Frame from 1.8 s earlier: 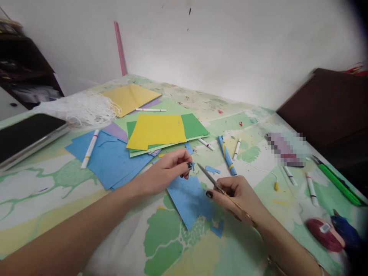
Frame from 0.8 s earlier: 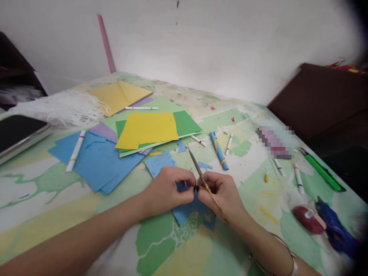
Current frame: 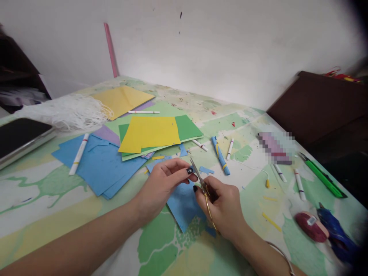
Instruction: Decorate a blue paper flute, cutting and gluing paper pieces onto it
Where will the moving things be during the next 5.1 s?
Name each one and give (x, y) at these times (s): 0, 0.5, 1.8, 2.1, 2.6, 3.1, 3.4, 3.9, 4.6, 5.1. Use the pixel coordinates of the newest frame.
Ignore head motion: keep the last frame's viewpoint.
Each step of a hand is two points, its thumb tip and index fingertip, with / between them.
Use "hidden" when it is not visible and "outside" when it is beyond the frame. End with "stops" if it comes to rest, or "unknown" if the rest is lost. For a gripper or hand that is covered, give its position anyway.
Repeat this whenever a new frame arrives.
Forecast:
gold-handled scissors: (204, 189) (204, 187) (206, 189) (207, 191) (208, 190) (208, 190) (208, 190) (208, 190) (209, 188) (213, 186)
tiny blue paper cutout: (191, 169) (193, 171) (190, 176) (188, 178) (187, 178) (187, 178) (187, 178) (187, 178) (188, 177) (196, 186)
left hand: (193, 170)/(194, 170) (195, 172)/(196, 172) (189, 176)/(196, 177) (186, 177)/(195, 180) (184, 180)/(192, 183) (183, 180)/(190, 184) (183, 179)/(190, 183) (183, 179)/(190, 183) (186, 178)/(189, 180) (198, 185)/(197, 192)
right hand: (199, 190)/(209, 199) (201, 188)/(207, 198) (204, 191)/(214, 202) (205, 192)/(216, 202) (207, 194)/(217, 202) (208, 193)/(217, 202) (209, 193)/(217, 201) (209, 192)/(216, 201) (209, 188)/(216, 198) (199, 190)/(195, 183)

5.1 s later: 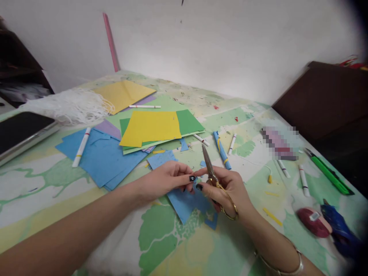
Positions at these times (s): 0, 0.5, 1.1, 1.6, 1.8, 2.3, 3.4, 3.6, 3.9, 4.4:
tiny blue paper cutout: (195, 179) (197, 178) (197, 179) (197, 179) (197, 178) (197, 175) (200, 176) (198, 172) (199, 175) (199, 177)
left hand: (198, 178)/(196, 185) (200, 179)/(201, 185) (200, 180)/(203, 183) (199, 180)/(202, 186) (197, 179)/(200, 186) (198, 176)/(203, 179) (200, 179)/(203, 180) (198, 174)/(200, 176) (200, 177)/(203, 178) (204, 184)/(207, 185)
right hand: (198, 183)/(195, 176) (198, 181)/(192, 177) (199, 183)/(193, 177) (199, 182)/(194, 176) (200, 178)/(193, 173) (202, 174)/(201, 176) (205, 169)/(205, 178) (203, 170)/(203, 176) (201, 174)/(202, 178) (201, 175)/(203, 179)

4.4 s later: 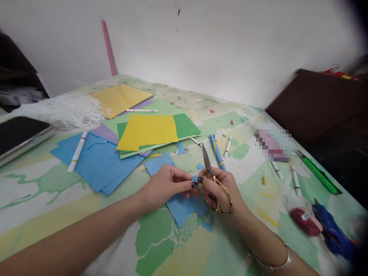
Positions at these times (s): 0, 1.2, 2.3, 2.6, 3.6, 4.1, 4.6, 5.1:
gold-handled scissors: (210, 176) (213, 195) (239, 165) (244, 160) (230, 161) stops
notched blue paper sheet: (181, 205) (181, 205) (181, 205) (181, 205) (181, 205) (181, 205) (184, 194) (181, 186)
white marker with purple band: (296, 181) (296, 181) (296, 181) (296, 181) (296, 181) (296, 181) (298, 166) (301, 146)
left hand: (200, 187)/(203, 188) (198, 177)/(194, 182) (168, 168)/(165, 156) (164, 169)/(172, 160) unknown
right hand: (198, 177)/(200, 182) (198, 187)/(198, 185) (228, 163)/(227, 166) (233, 158)/(236, 161) (228, 167)/(224, 163) (248, 159)/(245, 152) unknown

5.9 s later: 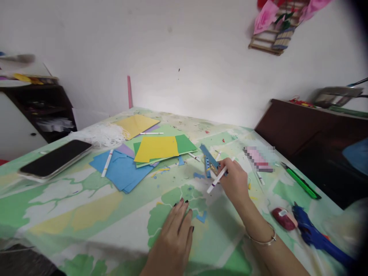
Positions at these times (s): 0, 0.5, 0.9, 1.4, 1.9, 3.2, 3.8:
notched blue paper sheet: (209, 156) (218, 162) (219, 163) (219, 164) (219, 168) (191, 192) (184, 186)
white marker with purple band: (218, 178) (232, 175) (232, 176) (232, 175) (229, 174) (204, 196) (210, 190)
left hand: (188, 226)/(194, 211) (214, 275)/(221, 226) (185, 203)/(189, 189) (195, 221)/(202, 224) (180, 192)/(187, 188) (189, 216)/(192, 199) (189, 204)/(192, 211)
right hand: (216, 173)/(219, 173) (228, 163)/(233, 168) (229, 163)/(234, 168) (229, 164)/(234, 168) (229, 168)/(230, 170) (200, 186)/(207, 185) (190, 194)/(198, 197)

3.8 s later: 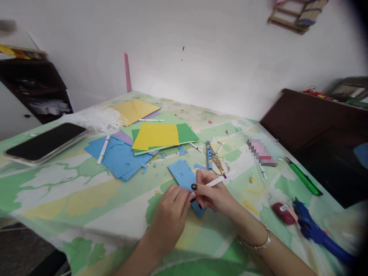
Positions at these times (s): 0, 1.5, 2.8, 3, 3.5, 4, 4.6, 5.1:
notched blue paper sheet: (185, 177) (193, 190) (203, 195) (207, 198) (209, 210) stops
white marker with purple band: (213, 183) (205, 184) (229, 202) (233, 181) (204, 177) (205, 176) stops
left hand: (189, 196)/(192, 202) (186, 209)/(189, 204) (209, 222)/(208, 217) (213, 222)/(211, 216) (209, 220)/(209, 222) (205, 221)/(205, 224) (205, 222)/(204, 224) (207, 224)/(207, 217)
right hand: (191, 186)/(199, 189) (199, 185)/(203, 179) (216, 196)/(223, 198) (220, 165)/(207, 180) (188, 174)/(197, 178) (188, 177)/(199, 180) (189, 174)/(201, 180) (188, 174)/(199, 178)

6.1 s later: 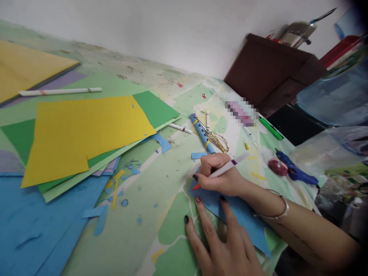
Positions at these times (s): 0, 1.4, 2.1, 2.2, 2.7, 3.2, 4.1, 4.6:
left hand: (236, 229)/(232, 223) (235, 228)/(232, 215) (235, 231)/(232, 215) (235, 229)/(230, 214) (237, 229)/(230, 209) (236, 228)/(228, 207) (237, 230)/(234, 213) (234, 231)/(234, 226)

